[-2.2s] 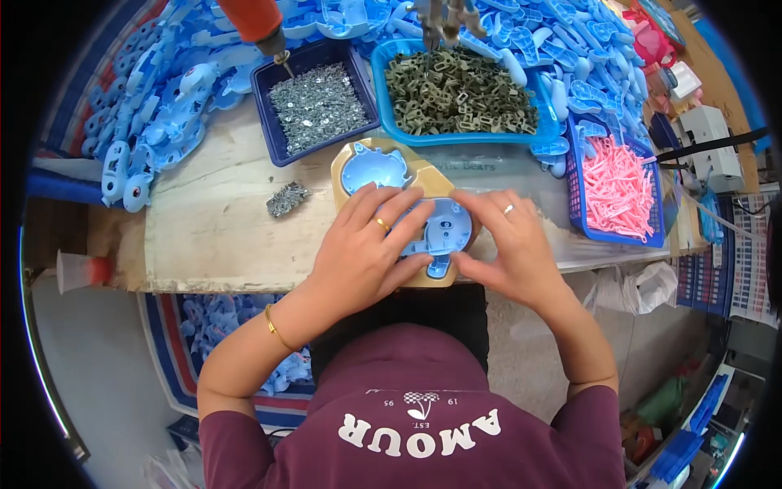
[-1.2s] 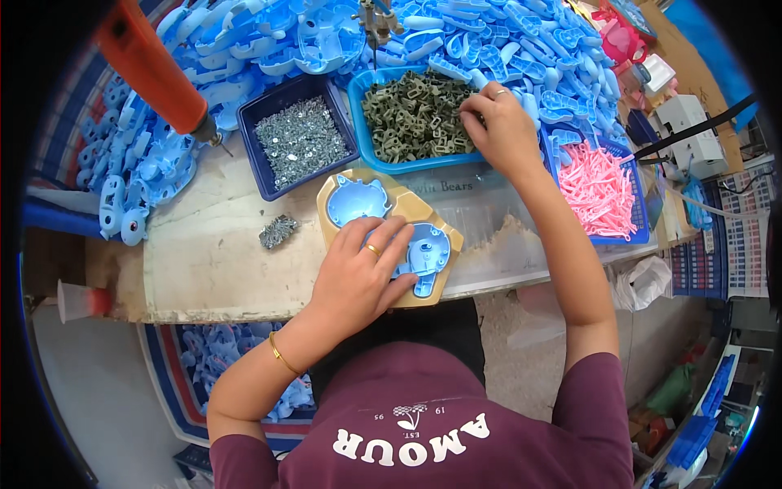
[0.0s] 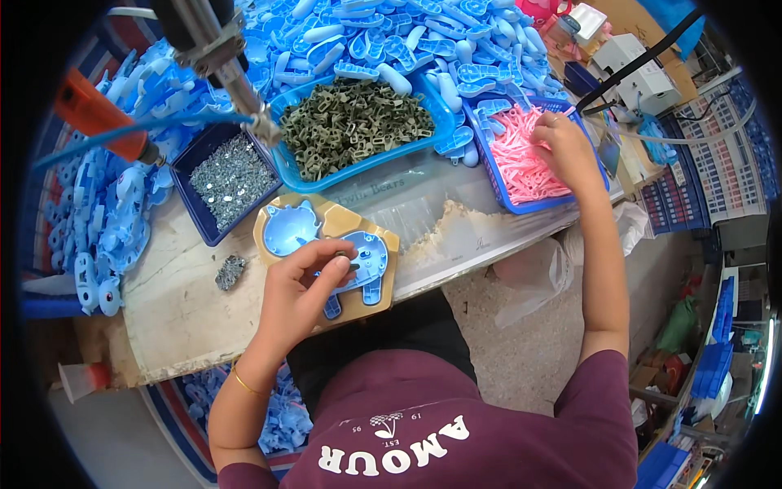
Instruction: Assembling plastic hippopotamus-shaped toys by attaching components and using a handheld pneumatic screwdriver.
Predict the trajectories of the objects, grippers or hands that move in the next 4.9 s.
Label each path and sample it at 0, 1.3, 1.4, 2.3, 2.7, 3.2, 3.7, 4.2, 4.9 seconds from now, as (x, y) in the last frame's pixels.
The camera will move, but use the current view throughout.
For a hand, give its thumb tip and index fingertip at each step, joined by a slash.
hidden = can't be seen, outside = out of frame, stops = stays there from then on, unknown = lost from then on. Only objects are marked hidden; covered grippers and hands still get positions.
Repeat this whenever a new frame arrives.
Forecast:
orange electric screwdriver: (100, 116) (100, 116) (100, 116) (100, 116) (100, 116) (100, 116) (100, 116) (139, 116) (225, 73)
small dark green clip: (349, 263) (335, 263) (334, 264) (312, 269) hidden hidden hidden (303, 272) (303, 272)
pink plastic lever with ring end: (535, 137) (356, 265) (354, 266) (328, 272) (328, 271) (342, 261) (339, 261) (335, 266) (335, 266)
left hand: (343, 262)/(351, 251) (331, 248)/(346, 246) (331, 249)/(346, 247) (275, 259)/(277, 250) (331, 311)/(320, 282) (337, 309)/(322, 282) (335, 309)/(324, 277) (229, 223)/(223, 211) (250, 186)/(247, 181)
right hand: (540, 147)/(537, 139) (370, 270)/(360, 257) (366, 274)/(354, 260) (338, 271)/(334, 264) (342, 268)/(337, 264) (367, 257)/(365, 247) (369, 255)/(372, 251) unknown

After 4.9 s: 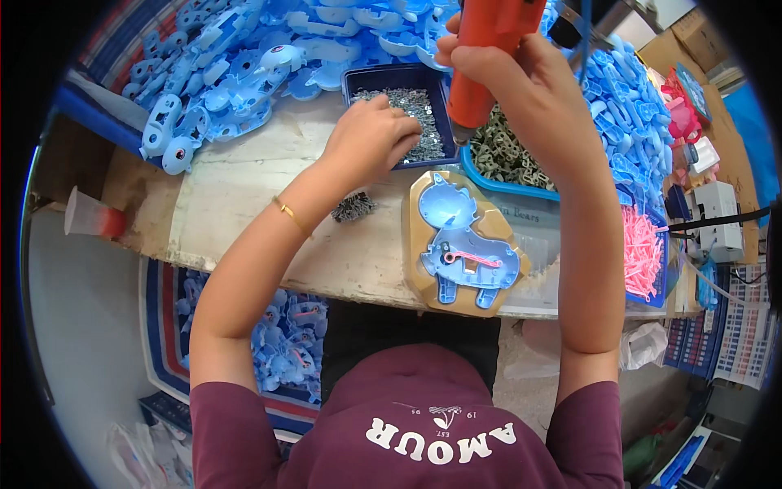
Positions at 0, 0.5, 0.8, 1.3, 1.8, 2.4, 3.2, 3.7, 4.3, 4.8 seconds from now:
orange electric screwdriver: (491, 43) (564, 109) (571, 115) (581, 123) (634, 174) (645, 185) (599, 188) (589, 172) outside outside
black and silver pneumatic screwdriver: (586, 22) (586, 22) (586, 22) (586, 22) (586, 22) (586, 22) (586, 22) (586, 22) (548, 58) (568, 165)
left hand: (414, 143)/(411, 136) (467, 238)/(452, 231) (475, 251)/(463, 240) (474, 260)/(458, 247) (489, 294)/(483, 276) (496, 283)/(494, 267) (474, 283)/(473, 261) (475, 282)/(475, 260) (447, 293)/(469, 268) (453, 293)/(469, 263)
right hand: (449, 46)/(450, 40) (500, 157)/(473, 113) (508, 174)/(474, 122) (508, 183)/(477, 131) (545, 218)/(520, 165) (554, 227)/(540, 166) (533, 207)/(533, 185) (523, 198)/(521, 173) unknown

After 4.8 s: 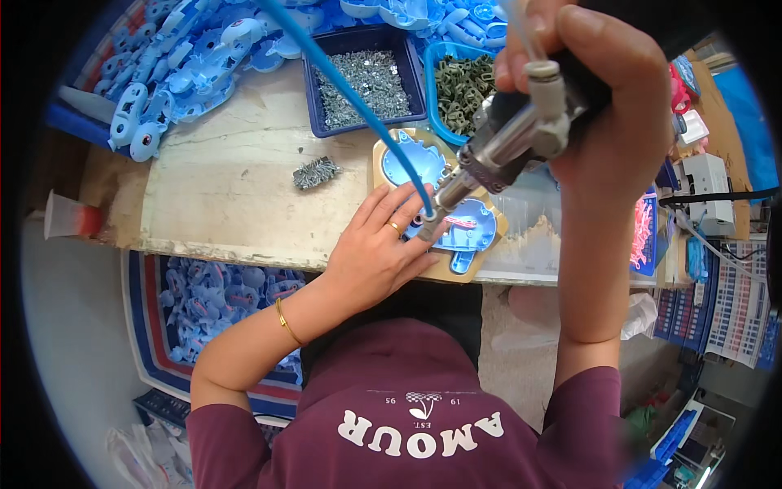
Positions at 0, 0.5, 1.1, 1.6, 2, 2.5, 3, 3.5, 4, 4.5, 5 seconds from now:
blue hippo body shell: (437, 208) (437, 208) (262, 328) hidden hidden hidden hidden hidden hidden hidden hidden
blue hippo body shell: hidden hidden hidden hidden hidden hidden hidden hidden outside (222, 28) (384, 165)
blue hippo body shell: hidden hidden hidden hidden hidden hidden hidden hidden outside outside (332, 84)
black and silver pneumatic screwdriver: (544, 110) (557, 103) outside stops
pink plastic lever with ring end: (455, 222) (455, 222) (261, 330) hidden hidden hidden hidden hidden hidden hidden hidden
blue hippo leg piece: (461, 260) (461, 260) (283, 342) hidden hidden hidden hidden hidden hidden hidden hidden
blue hippo leg piece: hidden hidden (578, 67) (546, 101) (466, 197) (456, 228) (464, 234) (463, 257) stops
blue hippo leg piece: hidden hidden hidden hidden hidden (610, 86) (488, 146) (424, 240) (418, 241) (416, 242) (420, 252)
left hand: (428, 259)/(442, 225) (426, 255)/(438, 226) (234, 371)/(236, 333) (419, 282)/(456, 231) (463, 234)/(491, 205) (447, 271)/(471, 252) (445, 282)/(466, 267) (341, 187)/(352, 172) outside (178, 57)/(165, 56) (330, 223)/(326, 209)
right hand: outside outside (572, 64)/(575, 54) (556, 104)/(547, 87) (525, 154)/(510, 145) (610, 87)/(620, 89) (495, 145)/(498, 131) (427, 230)/(425, 207) (422, 213)/(413, 198) (415, 207)/(412, 201) (475, 199)/(481, 154)

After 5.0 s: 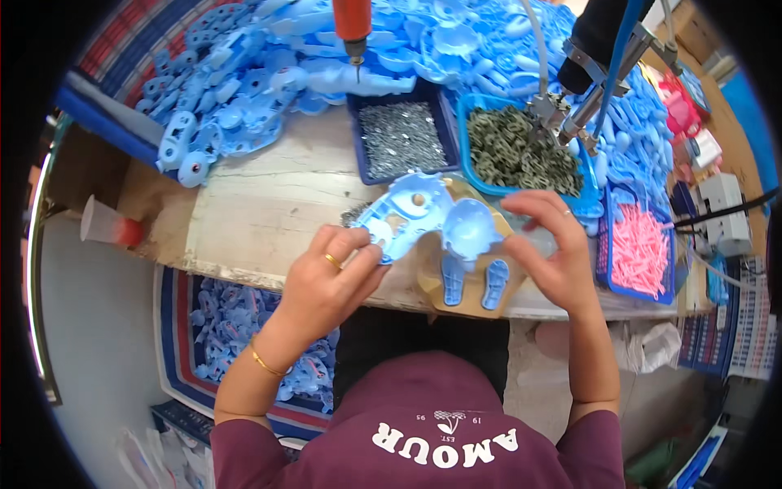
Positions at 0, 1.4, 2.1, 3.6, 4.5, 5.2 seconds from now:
blue hippo body shell: (425, 214) (467, 250) stops
small dark green clip: hidden hidden hidden (564, 165) (562, 219) (544, 241)
left hand: (376, 263)/(374, 250) (465, 296)/(478, 246) (480, 300)/(488, 239) (521, 240)/(516, 221) (514, 211)/(513, 203) (499, 230)/(501, 221)
right hand: (503, 244)/(508, 204) (501, 299)/(497, 244) (501, 292)/(501, 245) (543, 167)/(541, 154) (509, 221)/(523, 202) (618, 234)/(621, 225)

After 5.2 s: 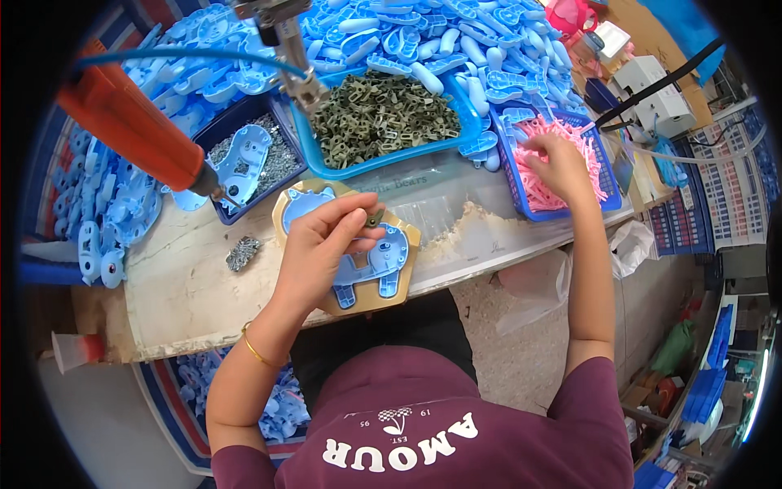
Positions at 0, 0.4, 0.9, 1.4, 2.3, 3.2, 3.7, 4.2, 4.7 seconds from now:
orange electric screwdriver: (134, 122) (134, 122) (134, 122) (134, 122) (134, 122) (134, 122) (246, 67) (308, 48) (363, 74)
small dark green clip: (373, 218) (353, 219) (349, 223) (338, 249) hidden hidden (299, 268) (299, 268) hidden
pink plastic lever with ring end: hidden (533, 119) (371, 225) (359, 252) (346, 255) stops
left hand: (362, 213)/(368, 200) (345, 208)/(356, 201) (347, 217)/(360, 203) (341, 235)/(352, 207) (340, 292)/(335, 266) (334, 286)/(334, 261) (273, 166)/(277, 162) (280, 167)/(281, 160) (364, 250)/(350, 240)
right hand: (526, 154)/(526, 143) (533, 125)/(528, 116) (383, 227)/(375, 207) (372, 250)/(359, 239) (357, 259)/(351, 248) (218, 189)/(215, 103) (185, 156)/(192, 93) (256, 117)/(251, 82) (265, 174)/(260, 136)

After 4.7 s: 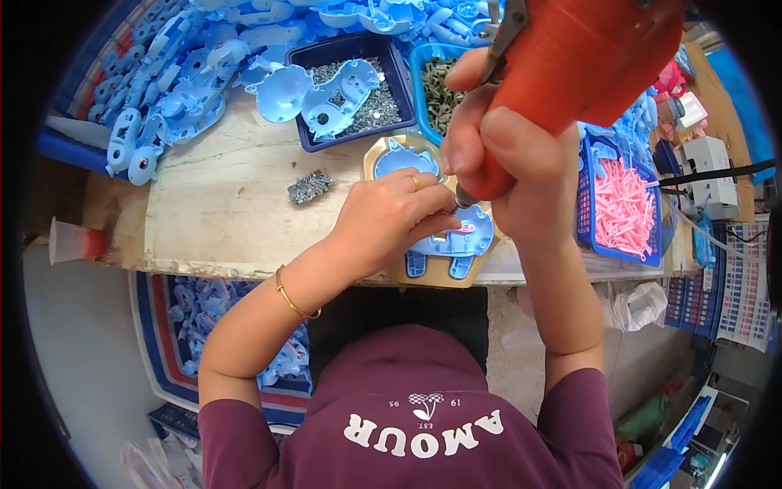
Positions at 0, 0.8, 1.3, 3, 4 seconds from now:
orange electric screwdriver: (565, 73) (584, 96) (568, 118) hidden (215, 40)
black and silver pneumatic screwdriver: (498, 36) (498, 36) (498, 36) (534, 15) (548, 85)
left hand: (454, 225)/(444, 211) (462, 240)/(458, 214) (452, 252)/(456, 232) (403, 262)/(413, 237) (407, 266)/(409, 241)
right hand: (474, 112)/(441, 72) (497, 133)/(457, 90) (503, 157)/(480, 126) unknown

